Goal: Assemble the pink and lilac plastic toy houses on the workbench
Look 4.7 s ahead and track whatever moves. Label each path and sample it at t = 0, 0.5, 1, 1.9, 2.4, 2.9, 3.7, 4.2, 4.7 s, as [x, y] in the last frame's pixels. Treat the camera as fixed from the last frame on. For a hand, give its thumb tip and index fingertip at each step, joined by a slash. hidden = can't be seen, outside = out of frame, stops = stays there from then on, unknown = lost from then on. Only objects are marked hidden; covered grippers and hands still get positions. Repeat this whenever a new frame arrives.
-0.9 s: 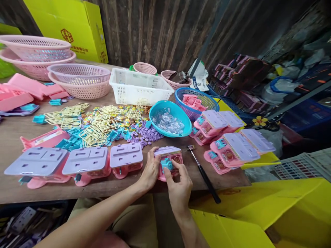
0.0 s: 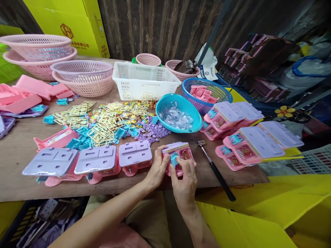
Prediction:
pink toy house with lilac roof: [178, 158] [179, 156] [180, 155] [180, 158] [180, 160] [188, 157] stops
pink toy house with lilac roof: [135, 157] [135, 157] [135, 157] [135, 157] [135, 157] [135, 157] [135, 154] [149, 155] [149, 153]
small blue plastic toy part: hidden hidden hidden hidden hidden hidden [142, 157] [153, 161] [149, 157]
left hand: [168, 154]/[168, 148] [166, 151]/[167, 148] [167, 152]/[167, 149] [176, 162]/[169, 148] [178, 167]/[172, 150] [172, 188]/[177, 160] [133, 165]/[141, 144] [146, 152]/[145, 141] [142, 154]/[141, 144]
right hand: [172, 164]/[175, 159] [172, 163]/[173, 160] [172, 163]/[173, 159] [179, 157]/[184, 144] [182, 161]/[186, 149] [146, 134]/[142, 129] [145, 162]/[141, 153] [153, 166]/[157, 154] [147, 162]/[149, 153]

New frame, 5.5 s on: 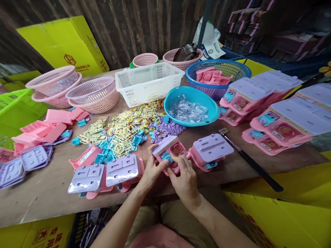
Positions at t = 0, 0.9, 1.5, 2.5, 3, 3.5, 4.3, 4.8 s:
pink toy house with lilac roof: [170, 154] [172, 155] [165, 156] [157, 155] stops
small blue plastic toy part: hidden hidden hidden hidden hidden hidden [136, 138] [134, 159]
left hand: [168, 159]/[159, 144] [172, 163]/[160, 144] [171, 172]/[163, 149] [96, 138]/[105, 133] [56, 111]/[65, 110] [52, 104]/[58, 96] [138, 145]/[137, 137] [136, 150]/[136, 158]
right hand: [168, 164]/[168, 157] [171, 154]/[173, 138] [176, 155]/[171, 141] [133, 122]/[135, 125] [125, 126]/[122, 125] [158, 124]/[156, 125] [152, 129]/[153, 122] [140, 159]/[130, 148]

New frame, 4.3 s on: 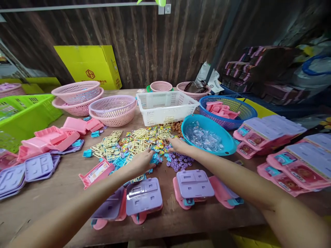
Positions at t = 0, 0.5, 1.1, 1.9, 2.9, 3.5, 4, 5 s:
pink toy house with lilac roof: [144, 199] [144, 199] [155, 193] [157, 193] [156, 188] [157, 186] [157, 192] [159, 196]
small blue plastic toy part: [155, 159] [165, 186] [181, 189] [153, 200] [152, 195] [152, 191] [153, 197] [157, 203]
left hand: [156, 167]/[156, 158] [169, 176]/[166, 184] [151, 202]/[158, 182] [144, 194]/[144, 180] [145, 193]/[145, 183] [151, 195]/[143, 181] [154, 198]/[146, 180] [165, 208]/[150, 189]
right hand: [168, 151]/[168, 143] [169, 186]/[161, 172] [183, 193]/[183, 179] [156, 204]/[159, 200] [152, 202]/[152, 196] [153, 203]/[149, 206] [156, 190]/[157, 173] [159, 195]/[161, 180]

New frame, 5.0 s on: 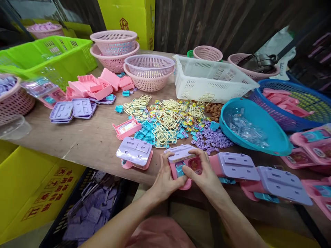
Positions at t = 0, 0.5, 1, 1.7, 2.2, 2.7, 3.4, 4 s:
pink toy house with lilac roof: [184, 165] [184, 162] [192, 167] stops
pink toy house with lilac roof: [135, 154] [135, 154] [135, 154] [135, 154] [136, 156] [147, 152] [145, 150] [145, 149]
small blue plastic toy part: hidden hidden hidden [187, 128] [167, 149] [144, 166] [139, 158] [138, 156]
left hand: [187, 176]/[176, 156] [185, 174]/[175, 153] [173, 182]/[188, 162] [182, 134]/[182, 121] [137, 156]/[142, 135] [136, 149]/[134, 141] [134, 156]/[133, 142] [136, 157]/[130, 142]
right hand: [185, 164]/[189, 153] [183, 164]/[187, 153] [208, 124]/[207, 126] [186, 121]/[189, 129] [163, 155]/[159, 144] [142, 172]/[145, 163] [137, 161]/[138, 150] [137, 161]/[140, 152]

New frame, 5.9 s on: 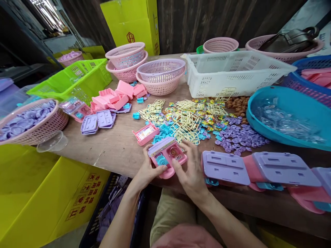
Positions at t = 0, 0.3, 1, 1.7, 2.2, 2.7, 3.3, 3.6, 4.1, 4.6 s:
pink toy house with lilac roof: [317, 189] [317, 189] [317, 189] [317, 189] [317, 189] outside [298, 184] [281, 184] [284, 187] [266, 186]
pink toy house with lilac roof: [280, 172] [280, 172] [280, 172] [280, 172] [280, 172] [280, 172] [270, 170] [254, 172] [241, 174] [241, 174]
pink toy house with lilac roof: [167, 156] [166, 155] [165, 157] [159, 167] [165, 161] [170, 155] [163, 157] stops
left hand: [168, 165]/[154, 144] [168, 164]/[154, 145] [169, 167]/[155, 145] [159, 166]/[157, 147] unknown
right hand: [171, 160]/[173, 147] [166, 156]/[173, 135] [166, 156]/[175, 139] [159, 162]/[160, 152] unknown

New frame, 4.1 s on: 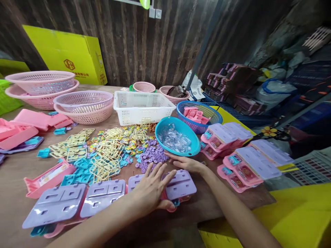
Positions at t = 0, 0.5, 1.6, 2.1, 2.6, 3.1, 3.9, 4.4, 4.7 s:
pink toy house with lilac roof: [178, 188] [172, 191] [178, 194] [179, 192] [179, 192] [181, 190] [187, 187] [190, 186] [189, 192]
small round purple knob: hidden hidden hidden hidden [189, 176] [217, 187] [197, 203] [196, 203] hidden
left hand: [174, 207]/[174, 172] [156, 163]/[161, 160] [177, 205]/[183, 180] [177, 205]/[183, 182] [179, 205]/[183, 182] [185, 198]/[179, 180] [185, 184]/[180, 173] [187, 184]/[182, 173] [189, 197]/[184, 179]
right hand: [172, 163]/[164, 155] [168, 168]/[162, 162] [188, 175]/[182, 172] [181, 163]/[176, 158] [187, 166]/[185, 164] [217, 184]/[213, 188] [201, 206]/[198, 209] [197, 205]/[192, 203] [208, 198]/[204, 197]

